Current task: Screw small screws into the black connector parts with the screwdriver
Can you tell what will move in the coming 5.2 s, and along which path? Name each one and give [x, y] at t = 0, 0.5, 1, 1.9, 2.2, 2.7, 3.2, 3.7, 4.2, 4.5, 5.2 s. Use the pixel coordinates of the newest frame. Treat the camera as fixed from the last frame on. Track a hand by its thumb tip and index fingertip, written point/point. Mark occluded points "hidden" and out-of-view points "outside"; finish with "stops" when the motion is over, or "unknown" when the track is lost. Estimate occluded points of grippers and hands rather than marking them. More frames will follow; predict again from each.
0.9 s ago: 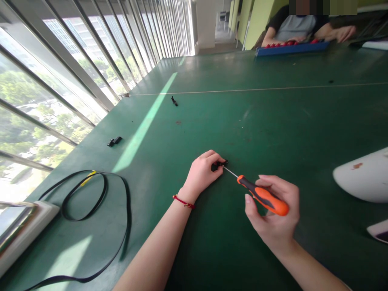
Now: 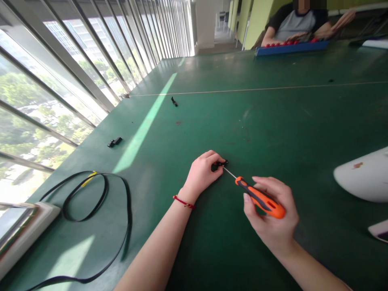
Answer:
orange and black screwdriver: [256, 195] [257, 201] [270, 186] [251, 177] [250, 176] [252, 176] [249, 174] [246, 177] [250, 174] stops
black connector part: [219, 165] [219, 165] [219, 164] [219, 163] [219, 162] [220, 160] [222, 163] [222, 161] [221, 163] [193, 146] [123, 155]
left hand: [220, 168]/[225, 166] [220, 167]/[225, 165] [221, 166]/[224, 165] [223, 164]/[224, 164] [225, 162]/[225, 163] [222, 160]/[223, 160] [228, 174]/[230, 172] [231, 179]/[231, 174] [222, 169]/[223, 168] [195, 153]/[196, 153] [121, 155]/[118, 154]
right hand: [245, 195]/[254, 180] [243, 195]/[244, 184] [260, 185]/[257, 176] [243, 181]/[239, 174] [242, 182]/[238, 174] [242, 179]/[239, 174] [236, 179]/[235, 171] [235, 179]/[234, 177] [238, 176]/[237, 172] [239, 176]/[237, 174] [241, 177]/[236, 174]

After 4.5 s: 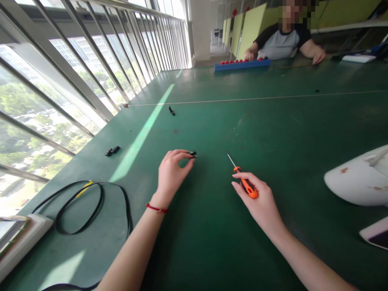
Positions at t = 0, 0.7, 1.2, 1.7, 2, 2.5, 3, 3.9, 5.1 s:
orange and black screwdriver: [244, 181] [244, 181] [244, 181] [243, 181] [244, 182] [252, 181] [257, 197] [262, 190] [262, 188]
black connector part: [190, 154] [121, 164] [122, 164] [122, 164] [121, 164] [214, 160] [216, 168] stops
left hand: [191, 161]/[192, 161] [119, 164]/[116, 164] [121, 166]/[118, 165] [121, 167]/[118, 165] [124, 167]/[118, 165] [217, 162]/[218, 158] [220, 168]/[224, 167] stops
right hand: [234, 184]/[232, 181] [236, 185]/[232, 181] [236, 185]/[232, 181] [236, 186]/[232, 181] [236, 186]/[232, 181] [243, 182]/[241, 175] [246, 195]/[250, 190] [252, 192]/[266, 181] [252, 198]/[266, 180]

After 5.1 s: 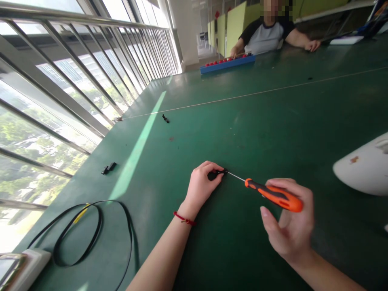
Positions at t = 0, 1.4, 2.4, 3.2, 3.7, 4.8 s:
orange and black screwdriver: [269, 193] [266, 203] [270, 204] [269, 201] [268, 208] [266, 209]
right hand: [260, 205]/[272, 184] [253, 198]/[257, 188] [254, 196]/[261, 186] [253, 198]/[265, 181] [250, 199]/[256, 186] [248, 204]/[256, 185]

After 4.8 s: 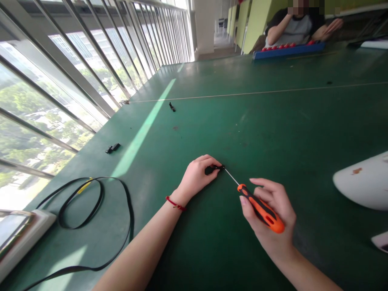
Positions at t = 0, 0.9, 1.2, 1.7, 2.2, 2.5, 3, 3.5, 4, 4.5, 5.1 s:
orange and black screwdriver: [258, 205] [261, 194] [261, 194] [257, 205] [258, 202] [257, 203] [259, 194] [256, 201] [258, 195] [256, 200] [259, 197]
right hand: [240, 198]/[252, 181] [246, 196]/[265, 179] [246, 195]/[259, 182] [242, 197]/[257, 177] [244, 196]/[249, 186] [242, 196]/[247, 185] [246, 196]/[259, 181] [242, 196]/[251, 182] [246, 195]/[254, 180] [244, 195]/[252, 181] [247, 195]/[260, 177]

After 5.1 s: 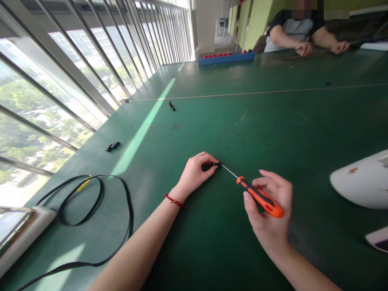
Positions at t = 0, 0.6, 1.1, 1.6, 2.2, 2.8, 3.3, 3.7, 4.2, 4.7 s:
orange and black screwdriver: [256, 195] [254, 191] [253, 197] [254, 201] [249, 201] [250, 197] [246, 201] [243, 204] [244, 198] [244, 204]
right hand: [245, 193]/[258, 175] [244, 195]/[260, 176] [242, 194]/[246, 182] [243, 199]/[242, 195] [239, 198]/[239, 193] [240, 197]/[250, 180] [237, 198]/[247, 181] [232, 202]/[235, 189] [235, 203]/[245, 185] [232, 199]/[234, 189]

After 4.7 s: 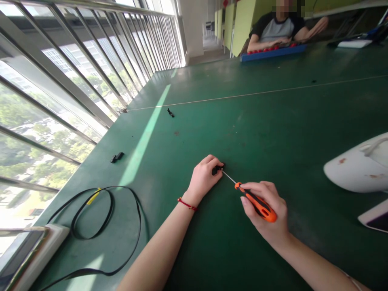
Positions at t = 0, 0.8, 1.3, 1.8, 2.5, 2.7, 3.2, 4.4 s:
orange and black screwdriver: [253, 200] [243, 162] [245, 155] [239, 148] [268, 140] [250, 163] [245, 166] [238, 168]
left hand: [219, 171]/[224, 169] [219, 169]/[223, 168] [219, 169]/[224, 167] [219, 170]/[224, 168] [220, 168]/[223, 167] [220, 168]/[223, 164] [221, 166]/[222, 166] [228, 175]/[227, 172]
right hand: [241, 197]/[242, 187] [237, 148]/[240, 164] [241, 155]/[245, 157] [232, 147]/[236, 143] [256, 140]/[252, 146] [244, 165]/[243, 162] [240, 171]/[237, 165] [232, 174]/[229, 172]

